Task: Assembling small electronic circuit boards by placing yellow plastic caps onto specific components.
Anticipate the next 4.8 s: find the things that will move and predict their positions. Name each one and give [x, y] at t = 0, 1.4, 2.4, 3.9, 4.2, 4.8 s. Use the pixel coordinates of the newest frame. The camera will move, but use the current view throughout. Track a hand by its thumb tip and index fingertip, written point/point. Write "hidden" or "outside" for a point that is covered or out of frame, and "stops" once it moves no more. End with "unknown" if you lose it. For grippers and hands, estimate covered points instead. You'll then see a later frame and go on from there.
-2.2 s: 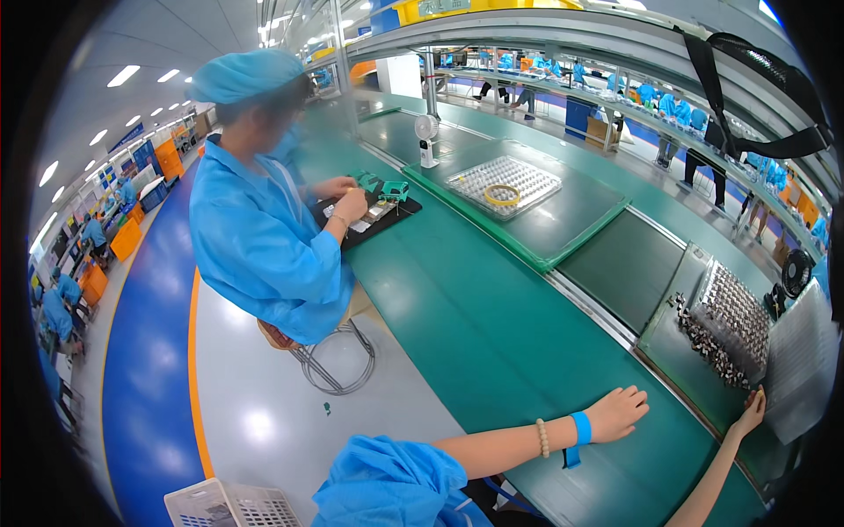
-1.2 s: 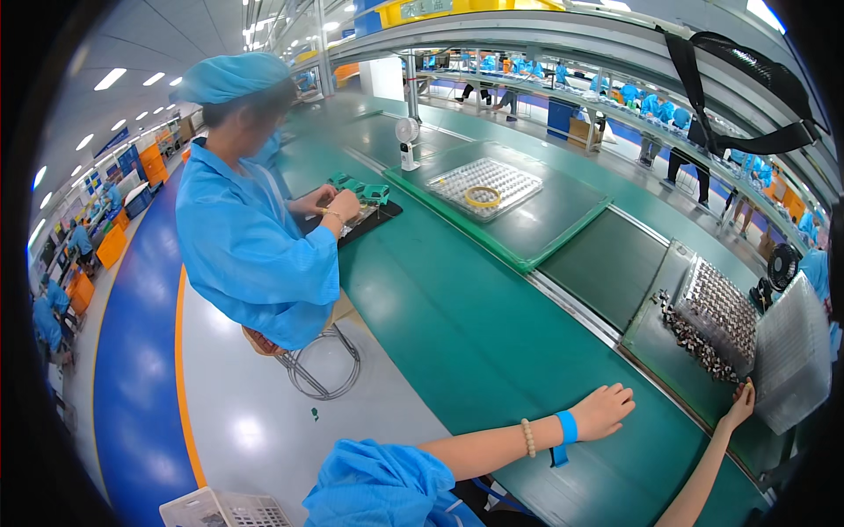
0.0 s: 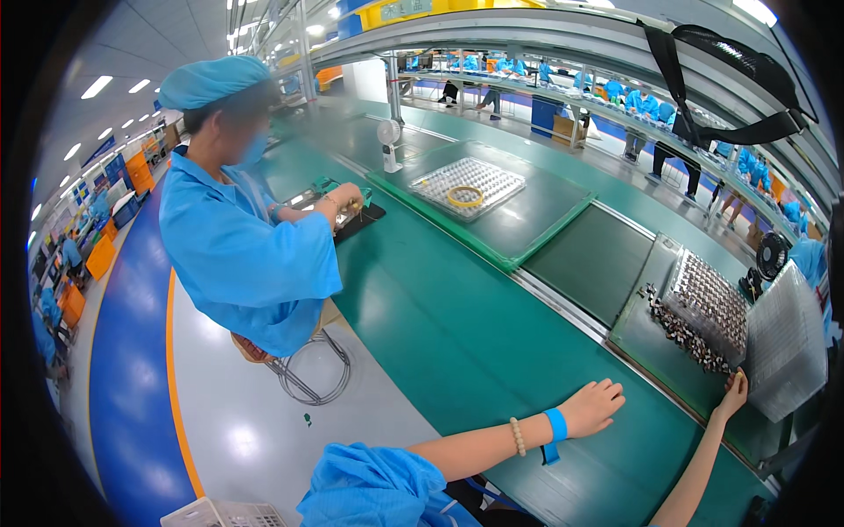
black foam mat: [351, 220] [351, 220] [351, 220] [351, 220] [351, 220] [502, 386]
circuit board with green housing: hidden hidden hidden [358, 231] [358, 231] [465, 328]
circuit board with green housing: hidden hidden hidden [378, 252] [378, 252] [501, 369]
circuit board with green housing: hidden hidden hidden [411, 272] [411, 272] [549, 405]
left hand: [606, 420]/[615, 402] [603, 422]/[615, 403] [610, 409]/[614, 405] [613, 415]/[620, 407] [477, 358]/[476, 341] [429, 317]/[436, 304]

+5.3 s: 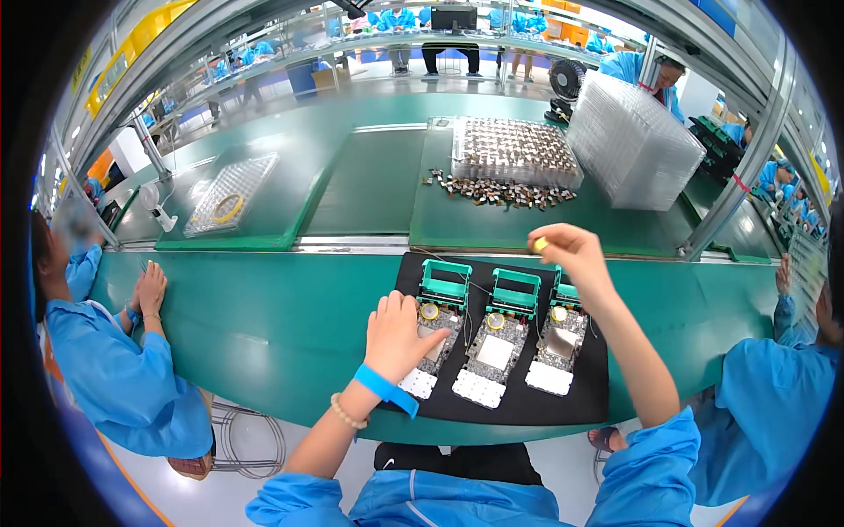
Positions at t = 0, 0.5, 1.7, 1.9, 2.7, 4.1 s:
circuit board with green housing: [433, 332] [421, 316] stops
small component with flex cable: [531, 241] [433, 280] [431, 284] [429, 285] [430, 291] hidden
left hand: [438, 328]/[414, 309] [427, 301]/[410, 286] [425, 302]/[415, 289] [426, 301]/[415, 290] [426, 299]/[419, 288] [420, 301]/[405, 286]
right hand: [540, 247]/[532, 237] [443, 287]/[441, 278] [442, 292]/[435, 280] [441, 292]/[436, 283] [441, 298]/[430, 284] [544, 209]/[541, 206]

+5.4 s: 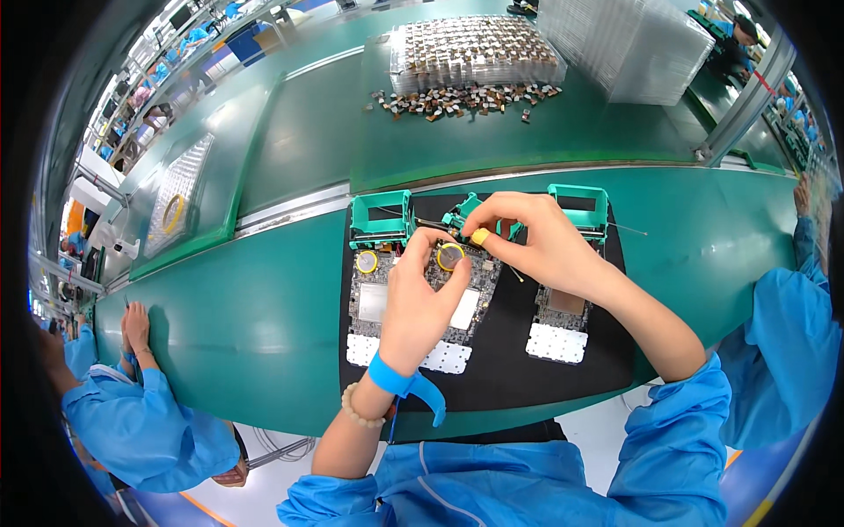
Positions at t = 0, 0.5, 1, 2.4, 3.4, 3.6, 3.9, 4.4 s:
small component with flex cable: hidden hidden hidden [581, 198] [554, 222] [555, 222] [558, 226] [558, 232]
left hand: [466, 262]/[453, 243] [464, 262]/[454, 242] [462, 255]/[450, 243] [571, 276]/[535, 246] [546, 244]/[529, 231] [547, 242]/[533, 228] [554, 244]/[535, 233] [549, 242]/[540, 234]
right hand: [485, 238]/[471, 229] [484, 243]/[472, 231] [479, 249]/[457, 230] [586, 206]/[580, 193] [567, 230]/[559, 214] [567, 233]/[559, 211] [567, 237]/[560, 213] [569, 245]/[560, 224]

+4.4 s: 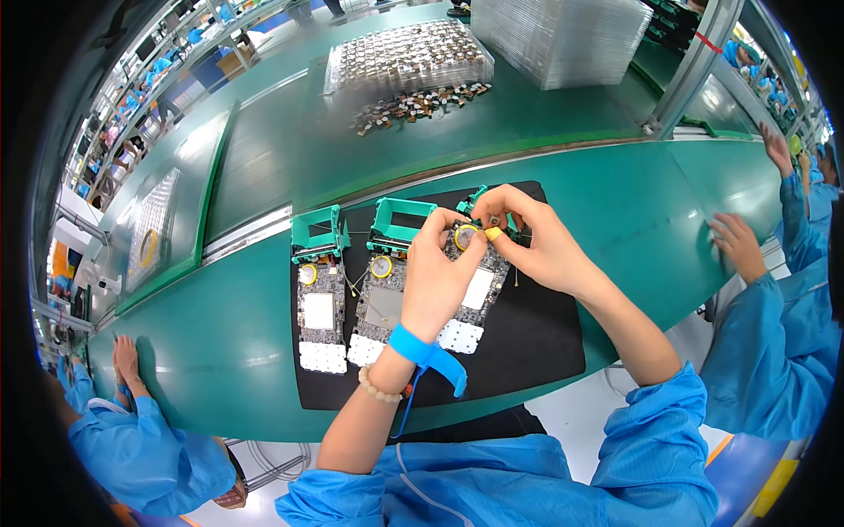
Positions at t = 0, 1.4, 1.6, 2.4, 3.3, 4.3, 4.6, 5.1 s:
black foam mat: [438, 300] [592, 267] [623, 237] [721, 185] stops
circuit board with green housing: [320, 291] [529, 250] [582, 227] [649, 223] hidden hidden hidden hidden
circuit board with green housing: [385, 285] [592, 248] [627, 222] [681, 209] hidden hidden hidden hidden
circuit board with green housing: [476, 271] [646, 250] [671, 224] [706, 189] hidden hidden hidden hidden
left hand: [476, 236]/[467, 229] [506, 266]/[493, 263] [558, 244]/[547, 227] [326, 276]/[330, 270] stops
right hand: [493, 237]/[479, 217] [646, 262]/[642, 224] [558, 223]/[541, 191] [321, 153]/[311, 127] [373, 135]/[364, 128] [387, 113]/[375, 104] [379, 107]/[372, 93] [376, 89]/[373, 84]

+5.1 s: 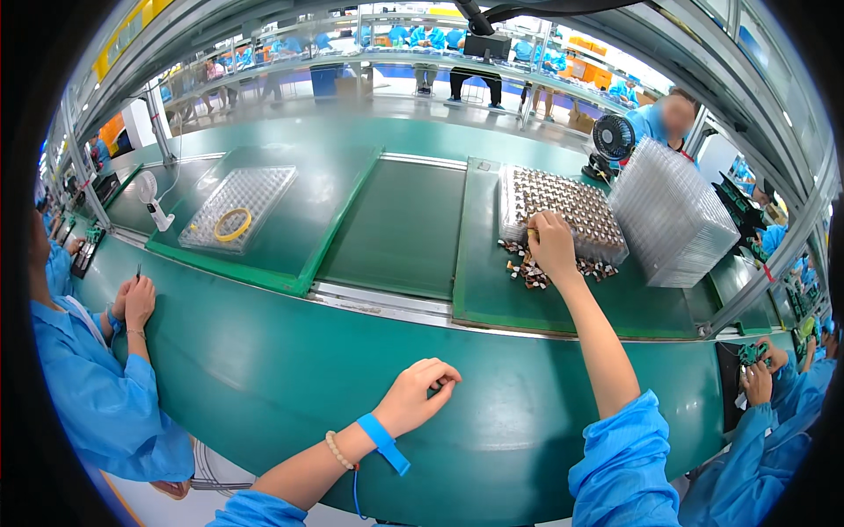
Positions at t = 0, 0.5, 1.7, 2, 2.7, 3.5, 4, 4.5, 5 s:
left hand: [451, 386]/[456, 381] [450, 385]/[456, 381] [455, 387]/[461, 382] [459, 383]/[465, 378] [469, 376]/[473, 372] [464, 382]/[467, 377] stops
right hand: [535, 230]/[536, 226] [554, 253]/[549, 243] [544, 257]/[543, 251] [543, 255]/[543, 251] [552, 260]/[554, 256] [554, 255]/[550, 250] [545, 263]/[543, 257] stops

